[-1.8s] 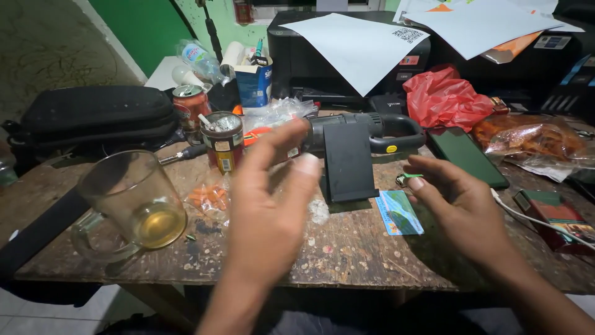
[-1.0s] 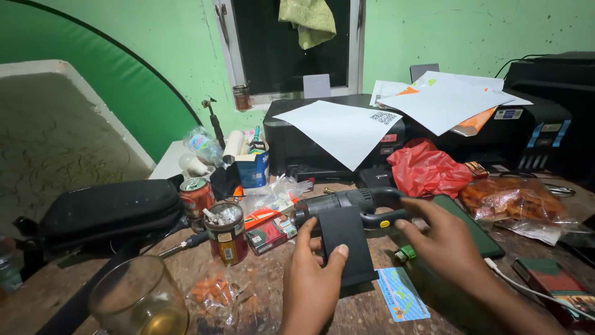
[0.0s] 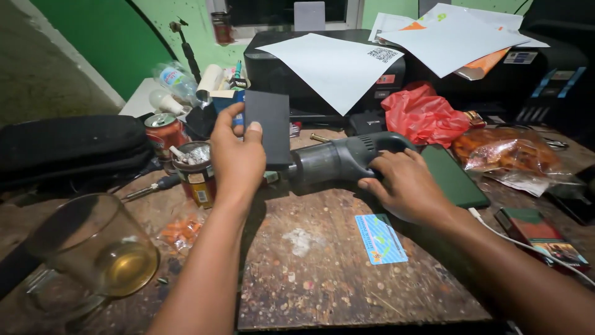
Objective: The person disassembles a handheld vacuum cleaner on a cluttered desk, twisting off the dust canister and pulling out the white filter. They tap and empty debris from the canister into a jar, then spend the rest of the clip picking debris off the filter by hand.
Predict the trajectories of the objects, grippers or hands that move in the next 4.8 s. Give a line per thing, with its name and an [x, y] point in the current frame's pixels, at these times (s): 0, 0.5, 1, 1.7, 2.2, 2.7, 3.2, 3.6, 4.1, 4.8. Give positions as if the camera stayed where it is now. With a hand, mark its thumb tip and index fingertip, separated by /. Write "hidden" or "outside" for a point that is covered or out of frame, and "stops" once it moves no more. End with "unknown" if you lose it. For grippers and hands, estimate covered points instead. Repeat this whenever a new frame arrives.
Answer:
black phone stand: [269, 132] [277, 145] [280, 142] [302, 149] [315, 151] [305, 145] stops
black handheld vacuum body: [366, 155] [381, 169] [376, 180] [371, 189] [381, 180] [385, 184] [385, 183] [381, 181] [385, 182] [400, 150]
translucent dust canister: [314, 167] [323, 193] [315, 210] [310, 216] [313, 209] [323, 217] [324, 213] [321, 211] [327, 211] [331, 159]
left hand: [256, 125]/[244, 106] [265, 140]/[255, 120] [271, 147]/[250, 115] [295, 149]/[293, 135] [311, 158]/[309, 147] [167, 61]/[212, 43] unknown
right hand: [364, 185]/[375, 170] [384, 209]/[390, 188] [381, 227]/[386, 208] [376, 236]/[383, 219] [381, 235]/[392, 212] [391, 239]/[396, 217] [395, 235]/[400, 211] [392, 231]/[398, 207] [392, 231]/[399, 207] [384, 204]/[399, 185]

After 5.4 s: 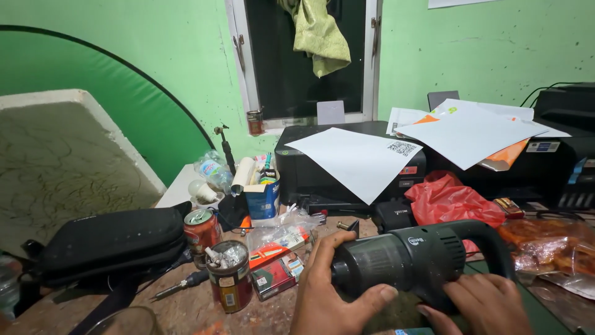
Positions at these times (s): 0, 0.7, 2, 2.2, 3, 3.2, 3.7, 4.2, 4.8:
black handheld vacuum body: [439, 255] [439, 266] [442, 271] [445, 273] [439, 264] [453, 255] [448, 272] [443, 278] [451, 262]
translucent dust canister: [370, 265] [369, 272] [389, 288] [385, 287] [346, 262] [336, 259] [338, 279] [320, 268] [355, 298]
white vacuum filter: hidden hidden hidden hidden hidden hidden [355, 281] [320, 266] hidden
left hand: [387, 290]/[350, 237] [387, 293]/[349, 241] [408, 327]/[379, 253] [402, 319]/[373, 255] [357, 277]/[335, 237] [338, 270]/[322, 230] [308, 287]/[328, 239] [285, 247]/[331, 235] [351, 310]/[343, 276]
right hand: [428, 312]/[446, 290] [429, 321]/[448, 297] [461, 326]/[483, 308] [454, 321]/[475, 298] [438, 303]/[466, 293] [459, 302]/[489, 299] [452, 313]/[466, 300] [457, 318]/[469, 302] [457, 313]/[472, 293]

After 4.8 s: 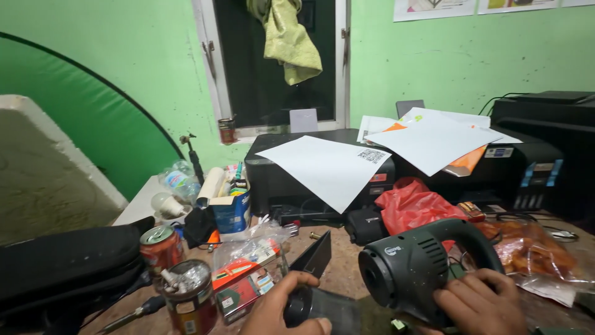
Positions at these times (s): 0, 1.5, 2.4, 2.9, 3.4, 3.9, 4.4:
black handheld vacuum body: [418, 268] [385, 287] [376, 297] [373, 298] [368, 287] stops
translucent dust canister: [327, 311] [327, 294] [330, 284] [329, 277] [336, 285] [342, 287] [345, 293]
white vacuum filter: hidden [339, 295] [341, 284] [340, 276] [345, 287] hidden hidden
left hand: [322, 324]/[315, 288] [293, 273]/[319, 263] [297, 263]/[329, 266] [296, 259]/[327, 261] [299, 258]/[327, 262] [318, 284]/[317, 245] [329, 296]/[323, 246]
right hand: [427, 318]/[441, 296] [385, 326]/[406, 304] [392, 323]/[410, 302] [395, 323]/[415, 303] [417, 318]/[412, 288] [374, 329]/[366, 291] [395, 321]/[382, 298]

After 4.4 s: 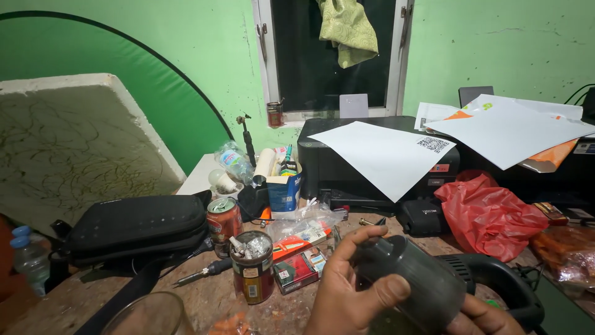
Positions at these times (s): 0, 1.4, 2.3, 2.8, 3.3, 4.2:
translucent dust canister: [412, 282] [371, 273] [376, 285] [387, 278] [374, 265] [249, 209]
white vacuum filter: hidden [440, 291] [451, 284] [452, 284] [427, 295] [387, 312]
left hand: [400, 283]/[384, 232] [328, 236]/[359, 239] [339, 243]/[356, 246] [357, 246]/[365, 245] [335, 230]/[353, 234] [265, 189]/[239, 174]
right hand: [446, 318]/[432, 294] [468, 304]/[452, 282] [480, 289]/[441, 271] [488, 277]/[443, 273] unknown

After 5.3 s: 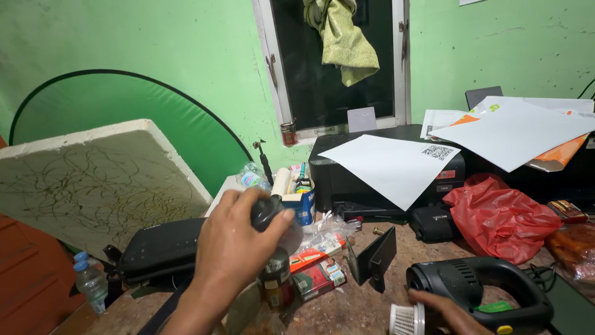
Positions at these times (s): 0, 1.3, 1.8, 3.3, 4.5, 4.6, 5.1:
translucent dust canister: [277, 224] [377, 282] [367, 278] [362, 286] [267, 227] [269, 226] [267, 221]
white vacuum filter: [407, 320] [434, 290] [433, 295] [442, 298] [302, 287] [287, 286] [262, 287]
left hand: [291, 218]/[269, 201] [337, 254]/[360, 249] [329, 252]/[353, 256] [324, 247]/[346, 247] [258, 193]/[268, 204] [257, 193]/[270, 201] [251, 191]/[266, 194]
right hand: [420, 325]/[410, 286] [441, 313]/[443, 266] [430, 312]/[437, 265] [463, 293]/[455, 272] [293, 304]/[291, 227] [276, 295]/[286, 227] [246, 279]/[259, 247]

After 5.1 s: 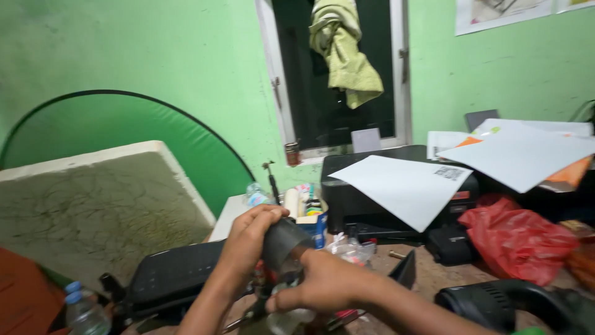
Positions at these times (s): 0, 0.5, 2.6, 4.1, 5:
white vacuum filter: [288, 317] hidden [387, 330] stops
left hand: [270, 214]/[284, 217] [284, 220]/[286, 218] [276, 218]/[286, 225] [278, 222]/[284, 217] [271, 210]/[277, 213]
right hand: [274, 309]/[279, 273] [289, 302]/[279, 279] outside/[401, 321] [306, 293]/[292, 269] [310, 290]/[301, 272]

